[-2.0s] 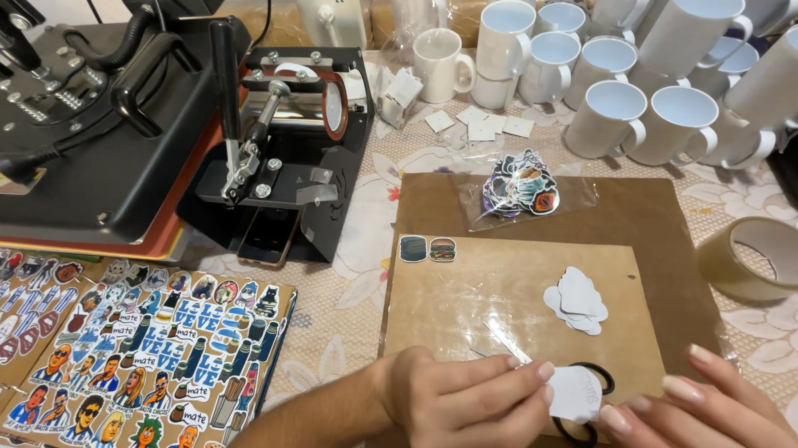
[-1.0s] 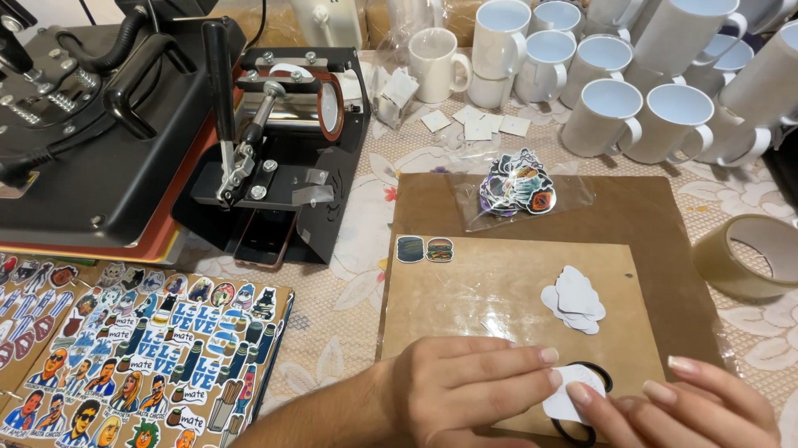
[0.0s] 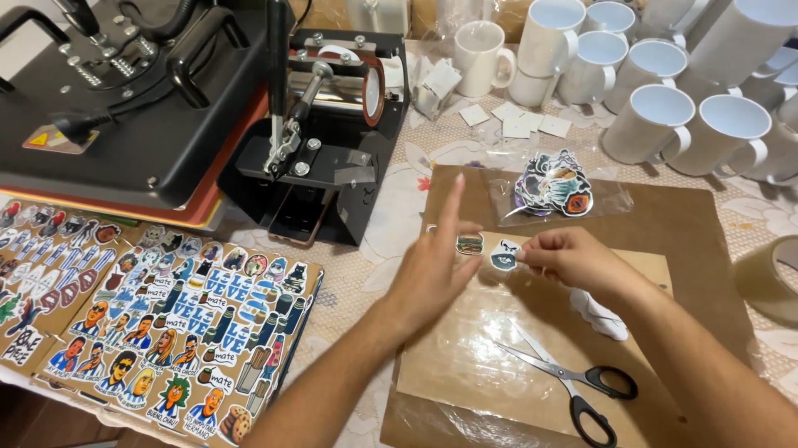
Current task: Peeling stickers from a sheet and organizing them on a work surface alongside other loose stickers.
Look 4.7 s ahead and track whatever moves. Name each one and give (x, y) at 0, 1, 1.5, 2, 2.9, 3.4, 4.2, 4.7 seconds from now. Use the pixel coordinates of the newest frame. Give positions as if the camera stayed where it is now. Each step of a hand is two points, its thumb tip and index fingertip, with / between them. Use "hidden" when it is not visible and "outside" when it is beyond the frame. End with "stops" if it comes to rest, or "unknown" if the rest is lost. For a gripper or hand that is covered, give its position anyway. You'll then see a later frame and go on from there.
dark green and white die-cut sticker: (504, 256) (497, 244) (502, 242) (601, 277) (426, 397) (450, 391) (534, 231) (503, 245)
cardboard sheet covered with LOVE, mate and portrait stickers: (185, 331) (185, 331) (185, 331) (185, 331) (188, 340) (190, 324) (189, 315) (189, 315)
left hand: (482, 263)/(461, 180) (487, 288)/(483, 224) (488, 290)/(484, 226) (341, 417)/(358, 370) (222, 444)/(266, 416) (241, 436)/(254, 425) (389, 404)/(391, 379) (489, 311)/(486, 223)
right hand: (521, 256)/(521, 265) (505, 243)/(509, 248) (511, 238)/(515, 247) (597, 272)/(595, 271) (442, 386)/(444, 403) (464, 381)/(451, 391) (551, 236)/(550, 245) (512, 240)/(516, 250)

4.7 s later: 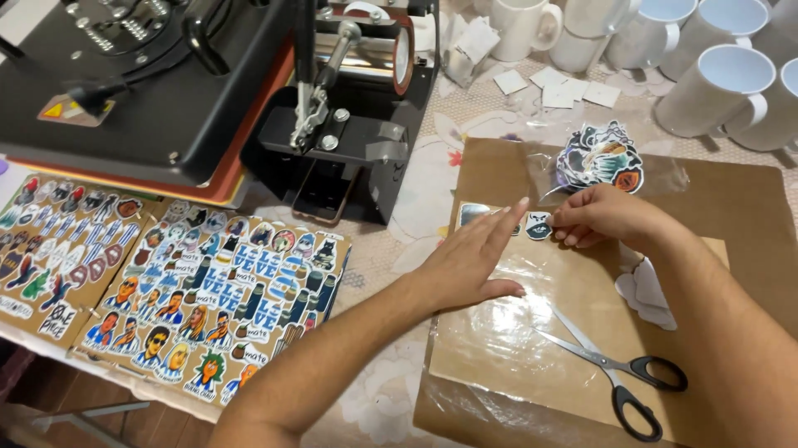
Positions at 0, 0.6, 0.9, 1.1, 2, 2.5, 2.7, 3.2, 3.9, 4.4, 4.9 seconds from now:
small piece of clear tape: hidden hidden hidden hidden (720, 283) (741, 310) (750, 311) (695, 311) (633, 333) (672, 339) (659, 365)
left hand: (525, 297)/(526, 204) (516, 287)/(525, 215) (517, 286)/(525, 215) (518, 286)/(526, 215) (595, 338)/(655, 274) (676, 398)/(744, 310) (680, 386)/(740, 292) (631, 293)/(639, 289) (669, 402)/(681, 377) (661, 345)/(643, 280) (652, 360)/(619, 266)
right hand: (548, 221)/(551, 231) (546, 225)/(548, 230) (545, 226)/(548, 231) (541, 230)/(551, 232) (742, 274)/(722, 243) (764, 317)/(771, 289) (778, 306)/(782, 293) (728, 327)/(698, 304) (652, 336)/(634, 340) (682, 355)/(673, 337) (670, 365)/(672, 350)

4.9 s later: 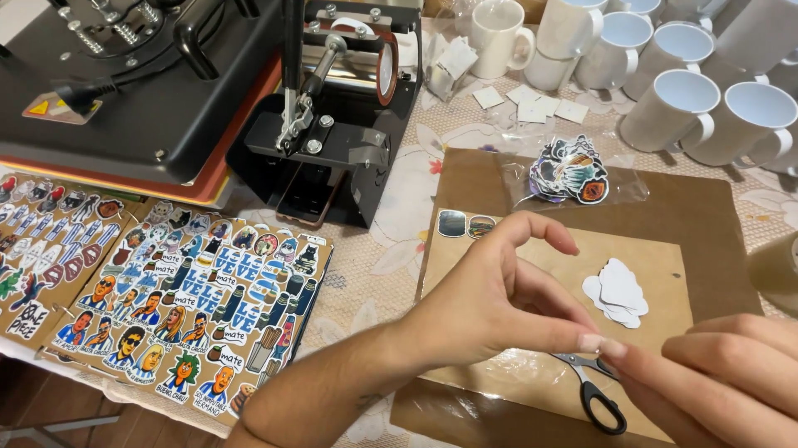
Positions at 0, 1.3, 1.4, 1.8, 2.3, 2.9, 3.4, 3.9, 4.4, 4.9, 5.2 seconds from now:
small piece of clear tape: (601, 350) (610, 327) (613, 319) (568, 301) (500, 281) (501, 109) hidden hidden hidden hidden hidden
strip of clear tape: (368, 156) (368, 156) (368, 156) (368, 156) (368, 156) (368, 156) (368, 156) (368, 156) (373, 154) (517, 226) (702, 400)
left hand: (591, 342)/(569, 261) (610, 334)/(621, 304) (606, 327)/(631, 306) (537, 382)/(512, 320) (505, 306)/(476, 296) (357, 287)/(339, 271) unknown
right hand: (613, 351)/(613, 336) (621, 330)/(586, 312) (612, 324)/(590, 314) (578, 297)/(567, 303) (524, 287)/(513, 283) (500, 105)/(505, 108) (501, 120)/(499, 123) (439, 127)/(432, 137) (391, 157)/(396, 161) (546, 229)/(521, 237) (765, 397)/(701, 409)

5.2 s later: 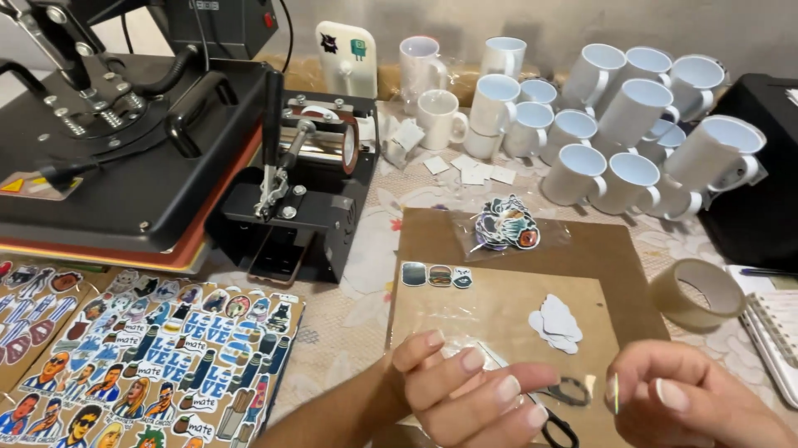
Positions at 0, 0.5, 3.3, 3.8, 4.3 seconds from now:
strip of clear tape: (614, 393) (585, 405) (581, 391) (597, 385) (587, 376)
left hand: (549, 366)/(532, 410) (419, 437)/(555, 419) (532, 432)/(549, 432) (561, 400)/(562, 399) (557, 374)/(533, 283)
right hand: (657, 386)/(620, 407) (629, 393)/(594, 417) (588, 409)/(568, 382) (606, 387)/(604, 388) (581, 387)/(602, 365)

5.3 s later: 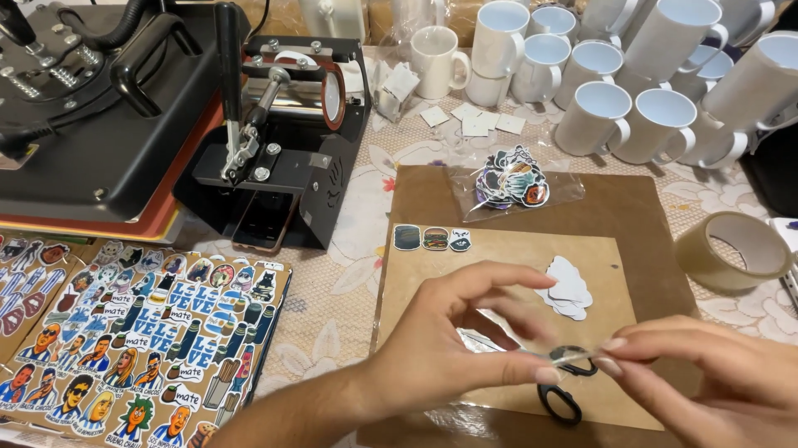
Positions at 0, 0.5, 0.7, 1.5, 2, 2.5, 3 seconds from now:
strip of clear tape: (576, 357) (588, 364) (583, 364) (580, 356) (572, 339) (572, 355) (575, 345)
left hand: (547, 379)/(552, 284) (560, 404)/(574, 379) (570, 410)/(572, 383) (551, 389)/(561, 337) (545, 343)/(536, 341) (547, 356)/(554, 311) (557, 374)/(561, 296)
right hand: (604, 362)/(610, 346) (609, 374)/(611, 361) (601, 375)/(606, 369) (602, 355)/(600, 343) (629, 378)/(587, 348) (604, 363)/(597, 351) (601, 350)/(601, 346)

